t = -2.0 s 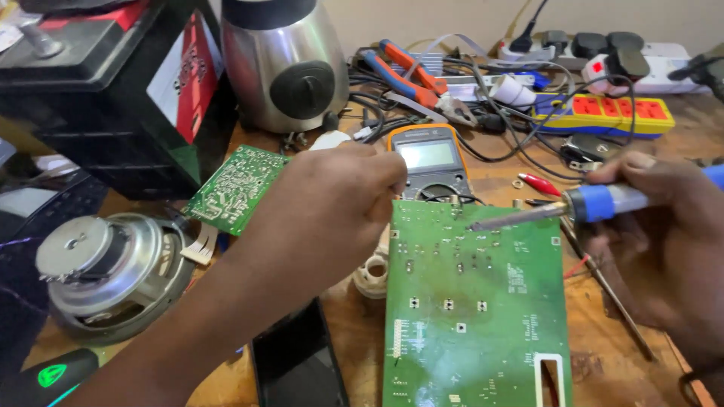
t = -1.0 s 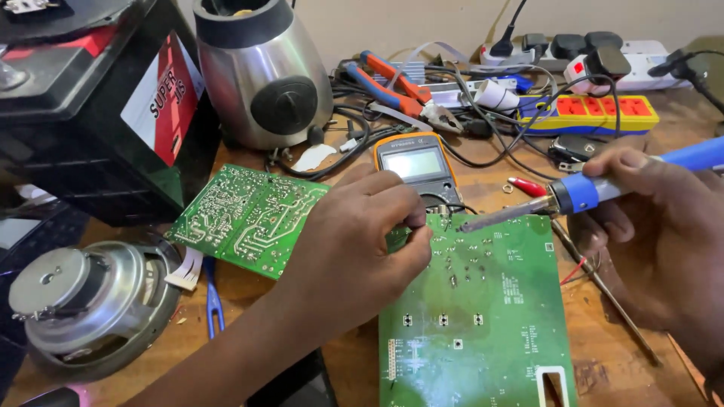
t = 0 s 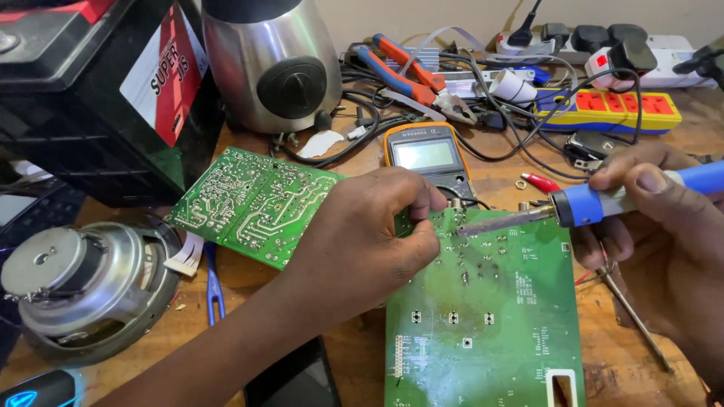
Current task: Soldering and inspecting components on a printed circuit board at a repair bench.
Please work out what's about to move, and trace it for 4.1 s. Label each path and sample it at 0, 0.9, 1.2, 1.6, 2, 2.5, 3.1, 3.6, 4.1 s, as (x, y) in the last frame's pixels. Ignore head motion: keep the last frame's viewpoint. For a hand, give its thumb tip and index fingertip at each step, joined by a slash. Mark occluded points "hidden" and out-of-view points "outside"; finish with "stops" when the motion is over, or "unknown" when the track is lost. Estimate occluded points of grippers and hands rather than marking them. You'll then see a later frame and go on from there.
right hand: (636, 177)/(598, 187) (637, 191)/(601, 195) (637, 192)/(599, 193) (637, 193)/(596, 194) (644, 187)/(600, 188) (643, 187)/(604, 191) (640, 186)/(601, 188) (639, 184)/(600, 184) (649, 191)/(605, 191)

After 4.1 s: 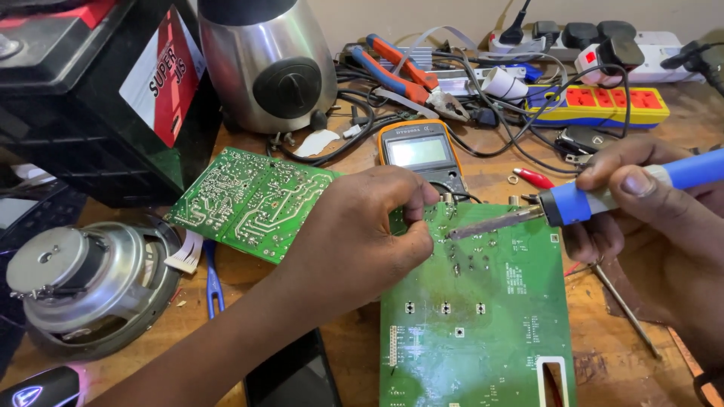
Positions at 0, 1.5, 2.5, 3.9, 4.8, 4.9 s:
blue soldering iron: (587, 201) (587, 205) (602, 197) (592, 200) stops
thin solder wire: (433, 226) (433, 229) (436, 228) (447, 228) stops
left hand: (416, 231)/(405, 231) (414, 236)/(406, 235) (416, 234)/(408, 233) (430, 230)/(419, 229) stops
right hand: (628, 181)/(588, 183) (622, 182)/(588, 187) (637, 174)/(604, 183) (625, 175)/(587, 184) (629, 179)/(597, 186) (629, 181)/(597, 188)

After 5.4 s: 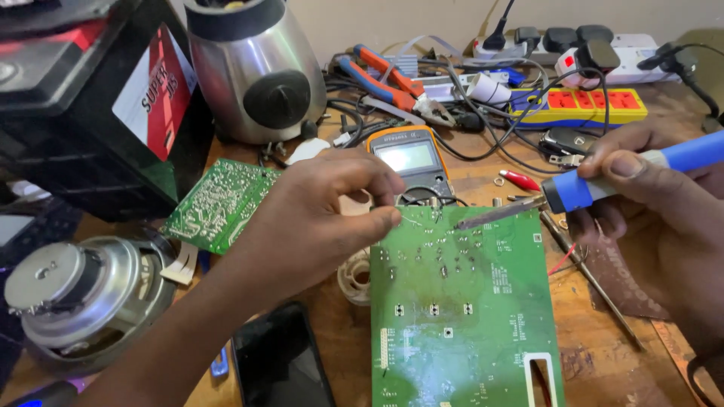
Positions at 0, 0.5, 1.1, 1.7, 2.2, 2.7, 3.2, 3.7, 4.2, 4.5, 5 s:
thin solder wire: (408, 219) (377, 177) (453, 208) (461, 220) (448, 216) (448, 216) (448, 216) (448, 215) (452, 215) (454, 218) (454, 222)
left hand: (397, 215)/(382, 218) (373, 173)/(366, 185) (435, 198)/(435, 205) (457, 221)/(456, 217) (451, 220)/(449, 217) (449, 221)/(447, 219) (449, 221)/(448, 218) (451, 219)/(450, 215) (455, 219)/(451, 215) (455, 223)/(448, 221) (459, 226)/(452, 222)
right hand: (615, 165)/(595, 170) (602, 160)/(580, 171) (602, 161)/(584, 170) (620, 156)/(603, 170) (608, 160)/(583, 177) (607, 159)/(586, 168) (613, 160)/(589, 172) (621, 157)/(598, 165) (613, 163)/(596, 171) (621, 160)/(601, 174) (610, 164)/(593, 176)

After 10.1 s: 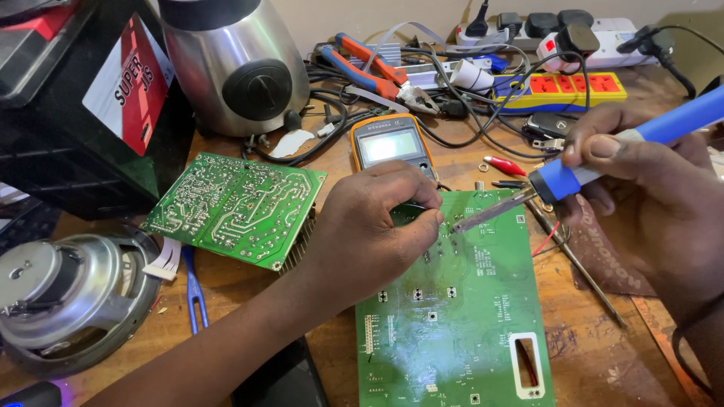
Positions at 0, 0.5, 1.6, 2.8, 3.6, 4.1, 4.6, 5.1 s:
blue soldering iron: (576, 175) (573, 179) (574, 178) (589, 159) (589, 160) (596, 156) (588, 159) (589, 160)
thin solder wire: (432, 210) (432, 210) (434, 209) (437, 202) (436, 202) (441, 197) (459, 199) (461, 202)
left hand: (433, 216)/(432, 211) (433, 216)/(432, 213) (436, 216)/(432, 213) (439, 206)/(434, 206) (441, 207)/(434, 205) (441, 198)/(441, 197) (455, 195)/(448, 199) (455, 197)/(449, 200)
right hand: (598, 147)/(573, 161) (593, 150)/(570, 160) (593, 149)/(575, 160) (609, 133)/(600, 150) (611, 130)/(600, 149) (616, 125)/(603, 138) (606, 126)/(597, 145) (606, 126)/(598, 149)

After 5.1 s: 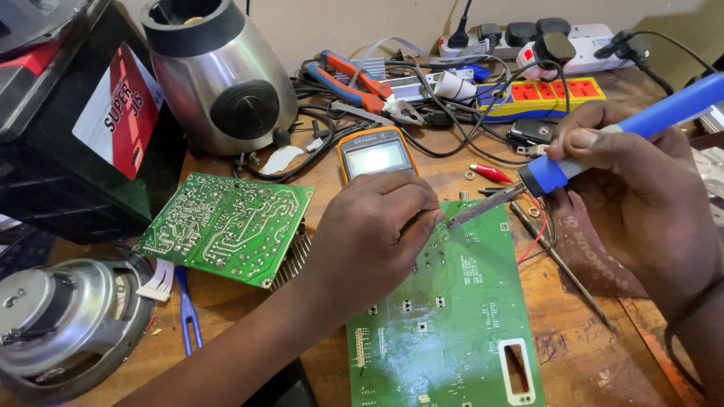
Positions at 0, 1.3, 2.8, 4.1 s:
thin solder wire: (442, 215) (425, 211) (431, 221) (421, 212)
left hand: (436, 211)/(431, 214) (423, 213)/(420, 213) (433, 222)/(429, 226) (416, 213)/(417, 219)

